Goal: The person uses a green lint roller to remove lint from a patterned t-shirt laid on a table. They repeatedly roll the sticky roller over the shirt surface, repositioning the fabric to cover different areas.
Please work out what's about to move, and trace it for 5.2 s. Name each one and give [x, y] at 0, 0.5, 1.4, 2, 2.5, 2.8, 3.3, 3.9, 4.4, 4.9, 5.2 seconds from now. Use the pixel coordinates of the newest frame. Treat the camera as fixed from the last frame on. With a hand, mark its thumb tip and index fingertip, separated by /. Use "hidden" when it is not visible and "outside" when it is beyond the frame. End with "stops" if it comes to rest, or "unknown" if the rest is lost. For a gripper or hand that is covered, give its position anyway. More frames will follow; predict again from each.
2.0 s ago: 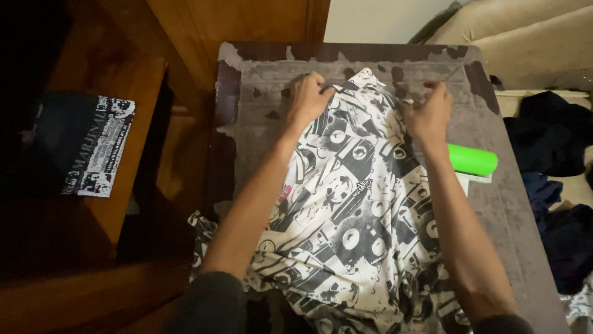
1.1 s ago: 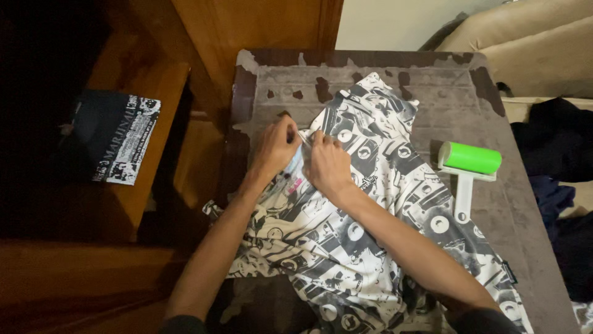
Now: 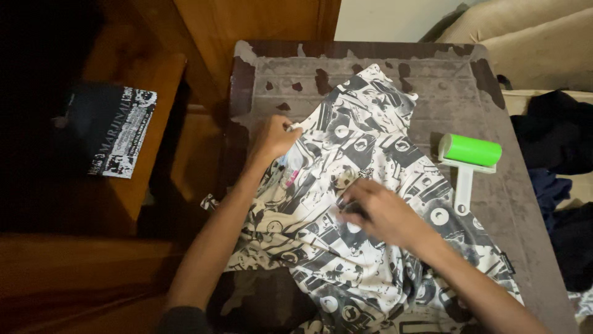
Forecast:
black and white patterned t-shirt: [352, 212] [354, 207] [357, 207] [349, 203] [352, 196] [352, 197] [356, 197] [354, 201] [353, 206] [352, 207] [350, 202]
left hand: [300, 131]/[290, 127] [297, 124]/[290, 122] [294, 133]/[286, 130] [293, 130]/[285, 126] [293, 123]/[281, 127] [288, 120]/[281, 124] [291, 126]/[280, 130] [296, 136]/[280, 132] [313, 154]/[304, 156] [313, 153]/[301, 151] [302, 132]/[293, 138]
right hand: [339, 220]/[349, 202] [326, 236]/[331, 226] [321, 248]/[323, 244] [370, 70]/[389, 63] [377, 56]/[385, 55] [377, 53]/[379, 44] [404, 100]/[416, 98] [419, 90]/[421, 89] [355, 131]/[358, 126] [355, 127]/[356, 124] [334, 95]/[327, 88]

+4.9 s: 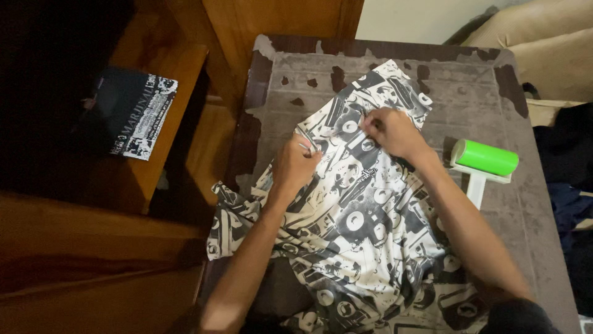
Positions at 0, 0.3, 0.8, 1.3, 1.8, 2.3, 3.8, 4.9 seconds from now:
green lint roller with white handle: [483, 168] [483, 168] [483, 168] [483, 168] [483, 168] [483, 168] [353, 142] [381, 80]
left hand: [321, 152]/[308, 148] [311, 130]/[301, 136] [298, 122]/[290, 126] [341, 177]/[317, 147] [340, 181]/[319, 152] [340, 181]/[321, 152] [298, 127]/[293, 124] [298, 123]/[292, 125]
right hand: [365, 128]/[366, 124] [346, 94]/[340, 87] [342, 85]/[343, 85] [378, 85]/[384, 65] [424, 102]/[446, 105] [447, 97]/[468, 101] [362, 169]/[351, 152] [376, 108]/[371, 91]

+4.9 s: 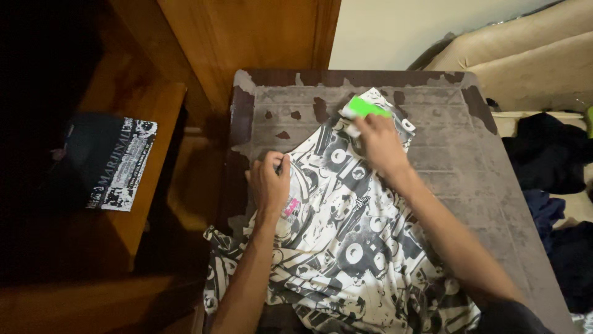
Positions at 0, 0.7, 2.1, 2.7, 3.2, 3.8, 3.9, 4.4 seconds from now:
green lint roller with white handle: [365, 113] [354, 119] [352, 147] [377, 125] [392, 123] [387, 125] [396, 116] [372, 140]
right hand: [363, 139]/[357, 123] [357, 139]/[351, 126] [354, 176]/[342, 156] [369, 150]/[361, 132] [383, 147]/[376, 126] [379, 148]/[375, 130] [387, 142]/[383, 123] [377, 170]/[363, 147]

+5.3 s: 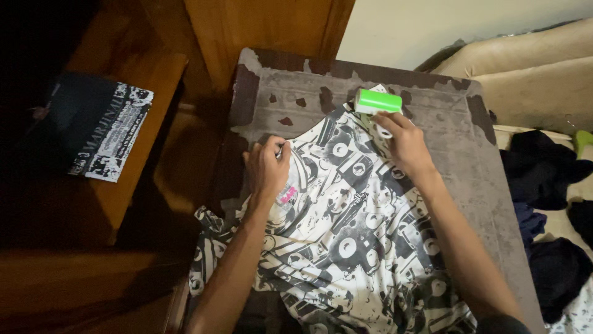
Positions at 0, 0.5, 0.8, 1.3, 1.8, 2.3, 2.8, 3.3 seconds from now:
green lint roller with white handle: [378, 108] [377, 118] [380, 109] [372, 118] [374, 151] [381, 117] [375, 144] [372, 147]
right hand: [390, 136]/[375, 118] [393, 146]/[375, 127] [395, 134]/[375, 116] [391, 145]/[372, 127] [382, 180]/[369, 160] [384, 144]/[372, 124] [379, 176]/[367, 155] [378, 175]/[365, 156]

